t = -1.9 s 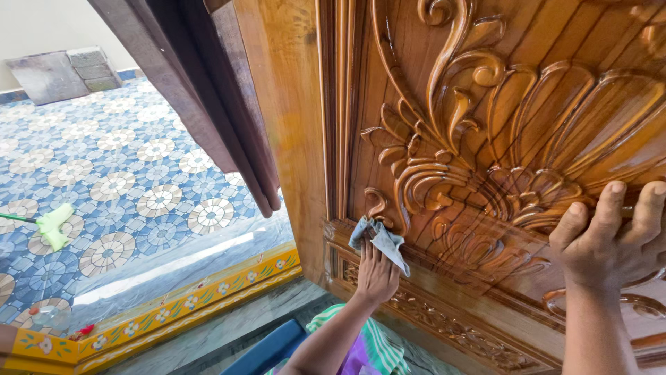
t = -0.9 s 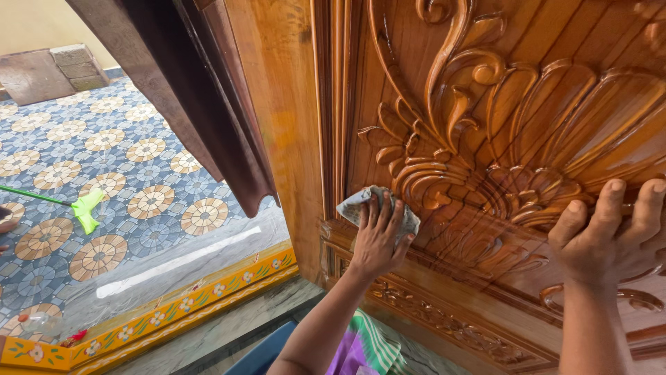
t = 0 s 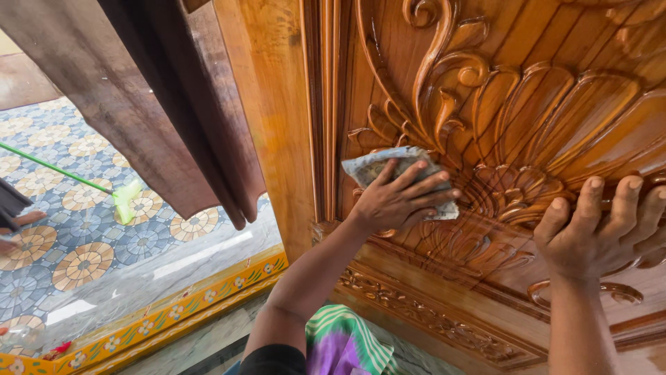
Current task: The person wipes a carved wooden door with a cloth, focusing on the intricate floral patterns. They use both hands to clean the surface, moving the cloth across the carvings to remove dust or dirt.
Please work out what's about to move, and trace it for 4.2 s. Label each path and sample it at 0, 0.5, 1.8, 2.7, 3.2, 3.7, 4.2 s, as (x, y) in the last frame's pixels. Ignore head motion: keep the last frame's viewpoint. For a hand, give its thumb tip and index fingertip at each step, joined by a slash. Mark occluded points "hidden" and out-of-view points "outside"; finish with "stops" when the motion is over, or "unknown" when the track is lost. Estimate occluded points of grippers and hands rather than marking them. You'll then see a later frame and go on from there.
light blue patterned cloth: (401, 182) (420, 123) (460, 207) (398, 238) (374, 231) (399, 196) (466, 253)
left hand: (432, 218)/(453, 197) (464, 139)/(454, 92) (487, 232)/(503, 203) (419, 242)/(396, 216) (392, 239)/(380, 212) (424, 202)/(405, 169) (482, 279)/(501, 258)

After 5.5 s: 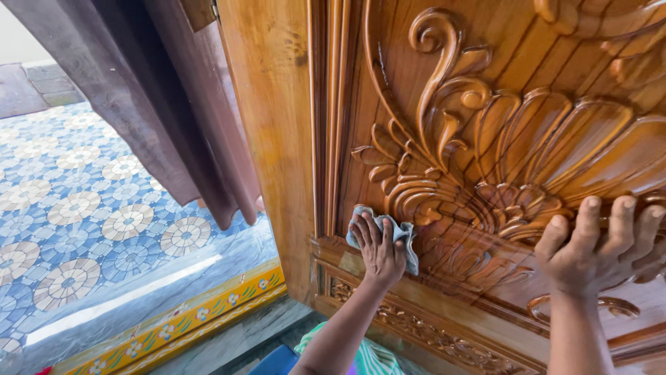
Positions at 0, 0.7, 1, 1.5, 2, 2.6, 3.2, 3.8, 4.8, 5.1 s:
light blue patterned cloth: (383, 236) (454, 288) (450, 284) (481, 206) (442, 116) (559, 174) (564, 214) (533, 213) outside outside
left hand: (398, 240)/(384, 217) (467, 310)/(487, 295) (458, 304)/(481, 292) (515, 224)/(523, 193) (475, 114)/(449, 56) (581, 213)/(599, 150) (471, 179)/(493, 147) (464, 173)/(480, 140) (447, 194)/(454, 166) (446, 199)/(452, 170)
right hand: (559, 220)/(591, 200) (568, 224)/(600, 203) (571, 223)/(605, 198) (575, 222)/(609, 201) (576, 226)/(610, 204) (538, 229)/(568, 206) (552, 234)/(579, 232) (485, 202)/(502, 181) outside outside

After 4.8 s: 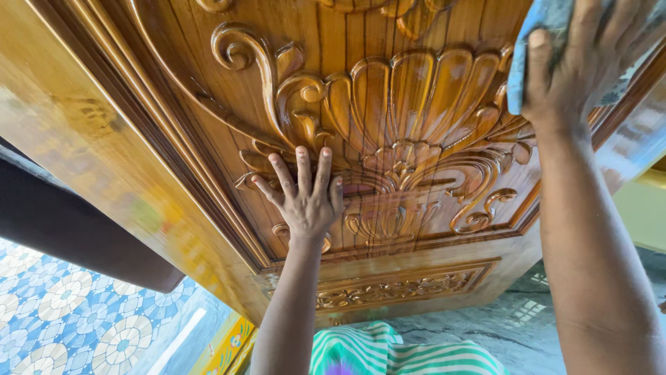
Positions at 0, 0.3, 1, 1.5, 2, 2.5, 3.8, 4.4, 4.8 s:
light blue patterned cloth: (578, 47) (557, 101) (390, 196) (470, 187) (461, 222) (471, 154) (607, 51) (467, 125) (341, 142)
left hand: (336, 175)/(326, 150) (337, 179)/(326, 154) (335, 179)/(324, 155) (332, 179)/(322, 154) (328, 180)/(317, 156) (332, 181)/(322, 157) (322, 181)/(304, 162) (326, 183)/(312, 164) (334, 188)/(308, 165)
right hand: (543, 40)/outside (514, 113)/(559, 67) (350, 208)/(358, 181) (447, 188)/(485, 170) (442, 225)/(477, 221) (444, 151)/(478, 122) (576, 47)/outside (409, 154)/(416, 110) (292, 190)/(272, 153)

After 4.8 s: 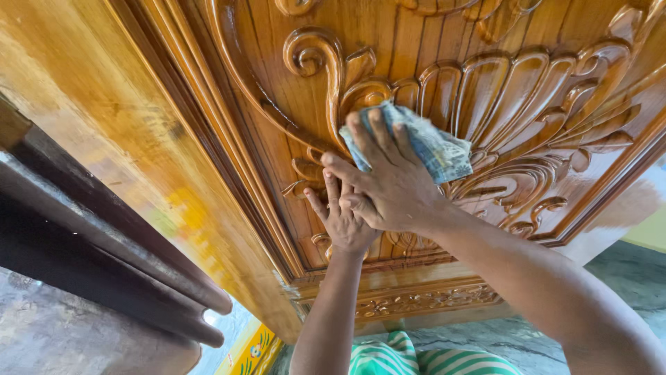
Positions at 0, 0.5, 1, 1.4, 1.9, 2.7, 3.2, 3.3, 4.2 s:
light blue patterned cloth: (406, 144) (532, 89) (542, 116) (430, 213) (427, 236) (504, 216) (489, 182) (451, 182) (363, 226)
left hand: (382, 192)/(358, 168) (373, 187)/(359, 169) (372, 187)/(360, 169) (374, 186)/(362, 168) (373, 187)/(362, 168) (373, 187)/(359, 169) (372, 191)/(360, 168) (372, 198)/(360, 168) (390, 234)/(354, 211)
right hand: (349, 194)/(334, 155) (472, 107)/(499, 49) (506, 118)/(540, 81) (394, 224)/(401, 203) (398, 245)/(402, 228) (493, 198)/(553, 195) (459, 168)/(497, 151) (416, 171)/(436, 147) (460, 320)/(430, 300)

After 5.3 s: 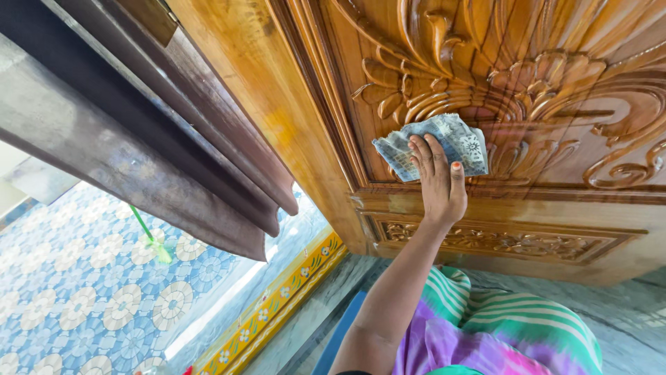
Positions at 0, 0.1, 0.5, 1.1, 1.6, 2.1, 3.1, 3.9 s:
light blue patterned cloth: (433, 148) (432, 152) (407, 133) (404, 62) (394, 140) (403, 177) (498, 22) (380, 51)
left hand: (456, 165)/(426, 136) (457, 166)/(426, 138) (444, 150)/(414, 120) (444, 49)/outside (420, 134)/(381, 110) (429, 175)/(401, 156) (544, 78)/(605, 3) (430, 50)/outside
right hand: (344, 230)/(337, 195) (347, 226)/(340, 190) (412, 202)/(420, 160) (572, 103)/(604, 58) (574, 91)/(612, 40) (572, 89)/(609, 40) (575, 87)/(614, 39) (578, 87)/(613, 40)

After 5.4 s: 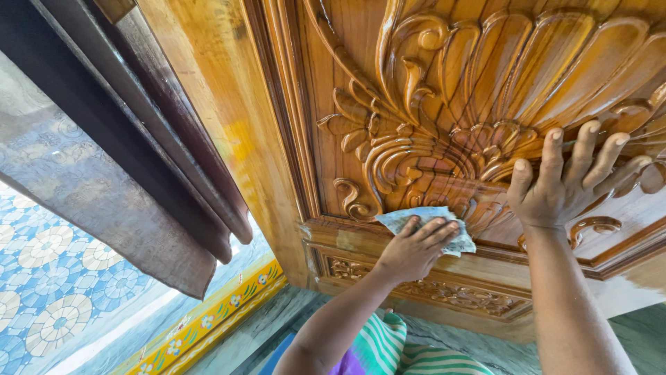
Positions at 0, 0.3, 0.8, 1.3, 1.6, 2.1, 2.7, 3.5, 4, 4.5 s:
light blue patterned cloth: (429, 229) (459, 230) (392, 216) (372, 223) (352, 196) (351, 221) (365, 240) (385, 243) (343, 235) (339, 227)
left hand: (441, 254)/(457, 228) (469, 259)/(496, 235) (420, 232)/(410, 206) (389, 231)/(376, 210) (375, 199)/(355, 171) (371, 224)/(349, 202) (391, 239)/(345, 225) (410, 245)/(361, 226) (367, 239)/(318, 220) (372, 228)/(311, 214)

